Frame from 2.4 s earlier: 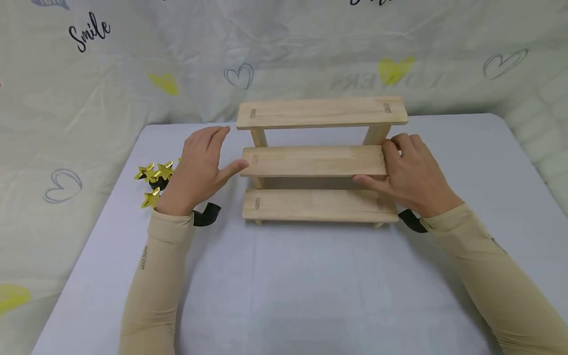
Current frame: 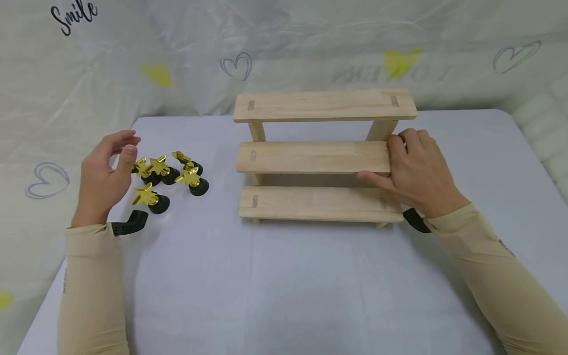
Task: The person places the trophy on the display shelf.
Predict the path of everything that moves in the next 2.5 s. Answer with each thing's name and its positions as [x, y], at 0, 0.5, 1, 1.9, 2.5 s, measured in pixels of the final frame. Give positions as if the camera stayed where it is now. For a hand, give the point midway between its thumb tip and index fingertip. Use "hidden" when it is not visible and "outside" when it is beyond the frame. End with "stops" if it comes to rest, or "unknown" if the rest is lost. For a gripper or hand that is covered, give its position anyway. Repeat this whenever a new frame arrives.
left hand: [142, 137] [139, 152] [143, 162] [153, 173] unknown

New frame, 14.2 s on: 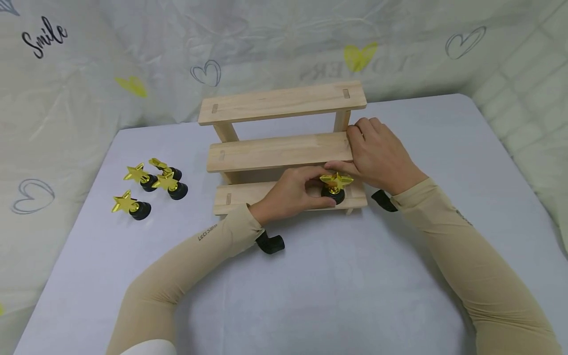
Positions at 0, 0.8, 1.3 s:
left hand: [344, 192] [316, 194] unknown

